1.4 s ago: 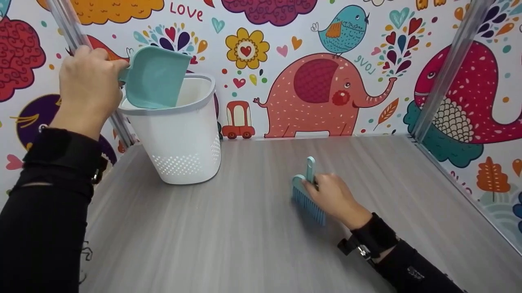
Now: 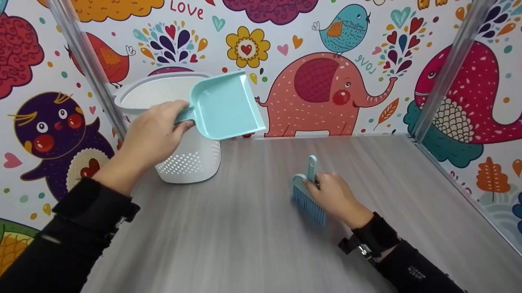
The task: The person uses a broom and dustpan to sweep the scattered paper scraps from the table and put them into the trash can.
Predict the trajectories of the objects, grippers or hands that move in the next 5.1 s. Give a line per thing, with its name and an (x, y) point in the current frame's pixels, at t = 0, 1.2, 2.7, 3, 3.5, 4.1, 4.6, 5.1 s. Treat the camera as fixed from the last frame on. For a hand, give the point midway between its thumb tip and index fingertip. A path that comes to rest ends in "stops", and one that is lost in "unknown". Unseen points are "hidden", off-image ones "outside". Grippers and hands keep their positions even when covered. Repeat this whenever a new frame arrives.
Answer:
light blue dustpan: (226, 106) (264, 201) (271, 203) stops
light blue hand brush: (307, 191) (307, 191) (308, 191) (310, 185) (279, 200) (272, 201) (275, 205) (275, 205)
left hand: (193, 120) (238, 204) (238, 209) (238, 207) (239, 207) (235, 186) (236, 178) (234, 175)
right hand: (310, 191) (310, 191) (311, 191) (310, 188) (278, 201) (274, 210) (279, 217) (278, 222)

